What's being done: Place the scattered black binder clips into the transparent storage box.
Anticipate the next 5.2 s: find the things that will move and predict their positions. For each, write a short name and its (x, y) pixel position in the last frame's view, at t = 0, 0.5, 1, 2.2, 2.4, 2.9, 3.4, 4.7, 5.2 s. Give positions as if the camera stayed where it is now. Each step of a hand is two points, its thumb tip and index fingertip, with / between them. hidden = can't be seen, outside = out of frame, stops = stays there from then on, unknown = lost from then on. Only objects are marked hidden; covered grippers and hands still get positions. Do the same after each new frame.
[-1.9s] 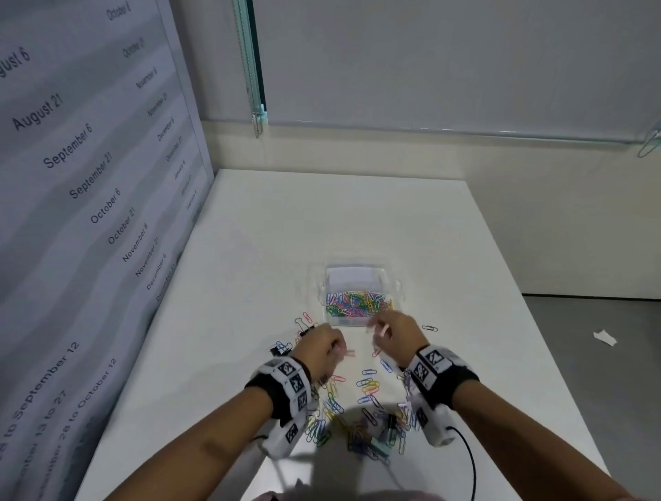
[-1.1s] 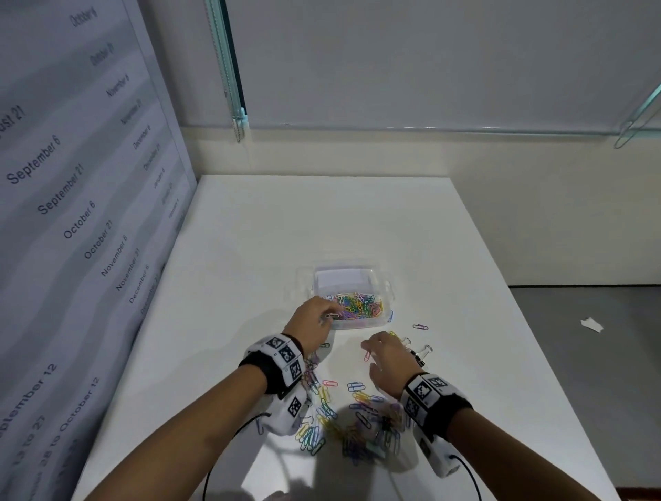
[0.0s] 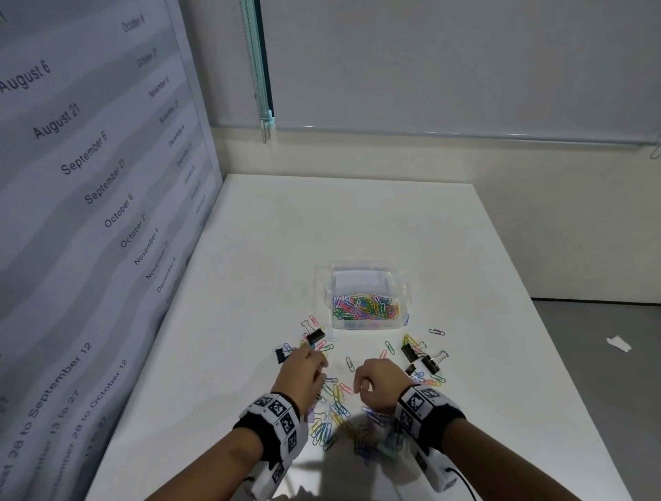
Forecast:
left hand: (325, 369)/(326, 360) (318, 370)/(313, 367) (327, 377)/(335, 360) (333, 411)/(333, 373) (346, 407)/(346, 367) (356, 413)/(361, 365) (342, 378)/(349, 376) (345, 297)/(353, 299) (341, 333)/(346, 343)
right hand: (364, 387)/(355, 392) (341, 374)/(320, 345) (356, 379)/(330, 355) (360, 370)/(352, 369) (371, 395)/(367, 359) (367, 395)/(362, 392) (385, 303)/(377, 291) (392, 322)/(381, 318) (393, 341)/(379, 326)

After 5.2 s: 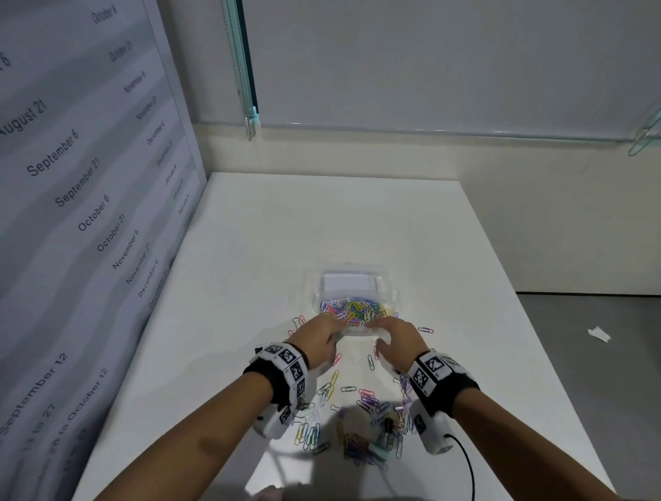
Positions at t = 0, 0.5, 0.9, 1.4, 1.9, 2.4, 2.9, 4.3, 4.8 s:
mint green binder clip: (378, 451) (378, 451) (383, 442) (426, 401) (431, 407) stops
small black binder clip: (387, 425) (387, 424) (396, 429) (407, 436) (405, 433) hidden hidden hidden hidden
lilac binder clip: hidden hidden (340, 410) (337, 410) (339, 407) (342, 404) (309, 382) hidden hidden
left hand: (330, 333)/(335, 344) (309, 425)/(320, 403) (335, 422)/(346, 398) (338, 407)/(337, 403) (337, 408)/(341, 398) (342, 399)/(345, 388) (306, 384)/(315, 370) (346, 417)/(366, 402) (340, 415)/(348, 410)
right hand: (382, 341)/(368, 326) (380, 437)/(372, 420) (377, 464)/(370, 435) (418, 414)/(428, 394) (399, 444)/(393, 430) (388, 426)/(382, 412) (359, 423)/(354, 400) (381, 351)/(372, 347) (386, 335)/(367, 333)

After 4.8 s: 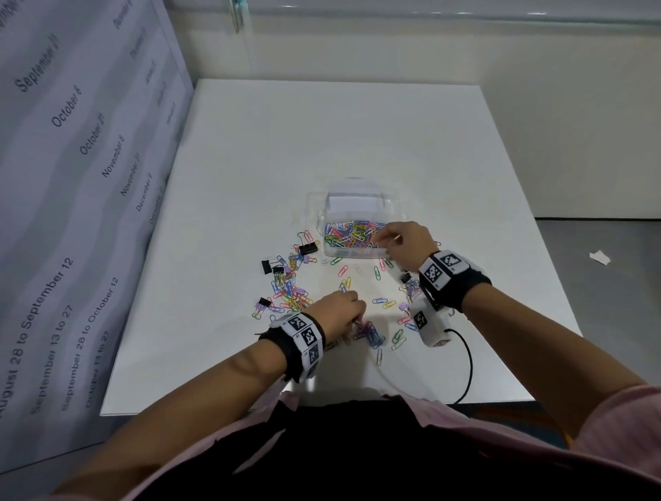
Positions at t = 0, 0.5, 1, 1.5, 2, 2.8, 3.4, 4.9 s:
bunch of colored paper clips: hidden hidden hidden (361, 304) (360, 324) (367, 311) (372, 223) hidden
bunch of colored paper clips: hidden hidden hidden hidden hidden hidden (367, 324) (346, 325)
left hand: (347, 319)/(355, 315) (339, 269)/(342, 270) (327, 261)/(335, 256) (342, 315)/(353, 308) (325, 317)/(326, 305) (332, 314)/(333, 287) (348, 312)/(358, 301) (338, 339)/(342, 314)
right hand: (394, 243)/(375, 243) (378, 292)/(367, 291) (377, 291)/(376, 267) (371, 302)/(356, 273) (374, 324)/(357, 313) (369, 313)/(364, 311) (374, 226)/(368, 220) (355, 341)/(349, 314)

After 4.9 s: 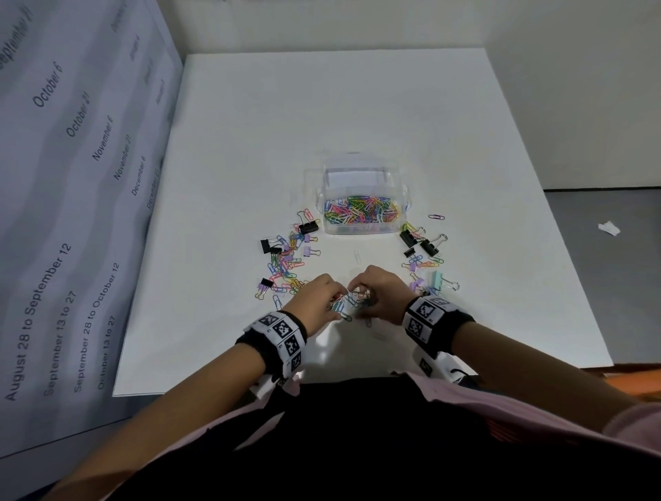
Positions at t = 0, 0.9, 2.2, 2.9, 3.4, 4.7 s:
bunch of colored paper clips: (349, 303) (376, 211) hidden hidden hidden hidden
bunch of colored paper clips: hidden (357, 296) (357, 296) (357, 296) (352, 296) (342, 292)
left hand: (342, 316)/(345, 292) (334, 258)/(340, 253) (308, 292)/(308, 275) (343, 304)/(333, 256) (349, 313)/(345, 279) (347, 200)/(353, 195)
right hand: (359, 318)/(352, 292) (378, 212)/(365, 211) (341, 286)/(320, 275) (374, 311)/(366, 274) (354, 312)/(354, 289) (373, 284)/(365, 265)

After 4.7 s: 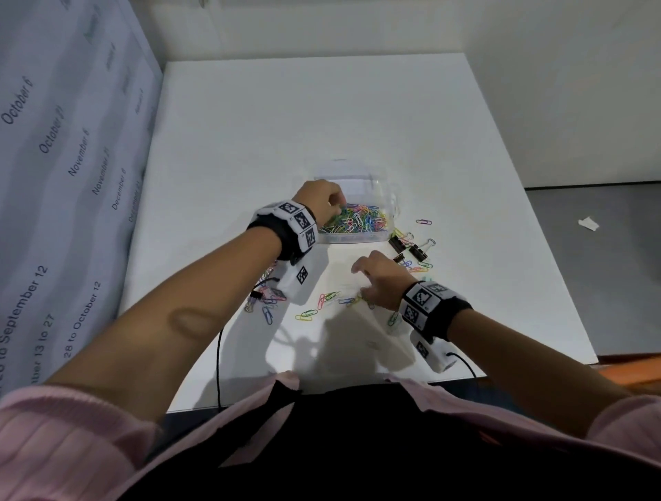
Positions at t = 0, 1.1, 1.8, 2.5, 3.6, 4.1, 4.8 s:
bunch of colored paper clips: (333, 301) (348, 296) (372, 211) hidden hidden hidden hidden
left hand: (335, 208)/(341, 203) (343, 321)/(340, 292) (338, 304)/(339, 299) (330, 297)/(343, 282) (331, 235)/(339, 232) (326, 223)/(340, 217) (325, 294)/(345, 282)
right hand: (363, 292)/(355, 272) (354, 302)/(346, 298) (368, 214)/(366, 207) (358, 298)/(355, 290) (360, 285)/(359, 283) (363, 286)/(364, 282) (371, 224)/(364, 224)

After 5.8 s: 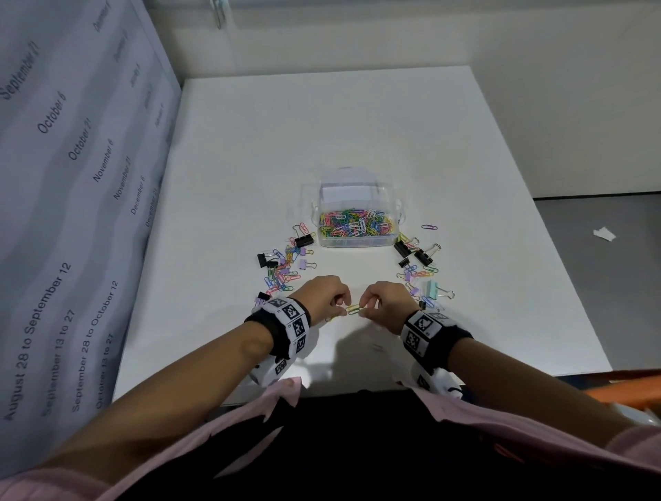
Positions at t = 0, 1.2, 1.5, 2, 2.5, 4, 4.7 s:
few colored paper clips: (353, 308) (367, 311) (381, 265) (384, 222) hidden hidden hidden
left hand: (345, 311)/(348, 303) (338, 311)/(334, 309) (334, 307)/(334, 305) (345, 217)/(342, 221) (351, 312)/(358, 297) (373, 338)/(375, 338) (373, 330)/(372, 331)
right hand: (361, 312)/(362, 307) (371, 313)/(371, 311) (379, 269)/(373, 274) (389, 227)/(381, 227) (419, 319)/(407, 301) (407, 339)/(397, 304) (409, 318)/(400, 318)

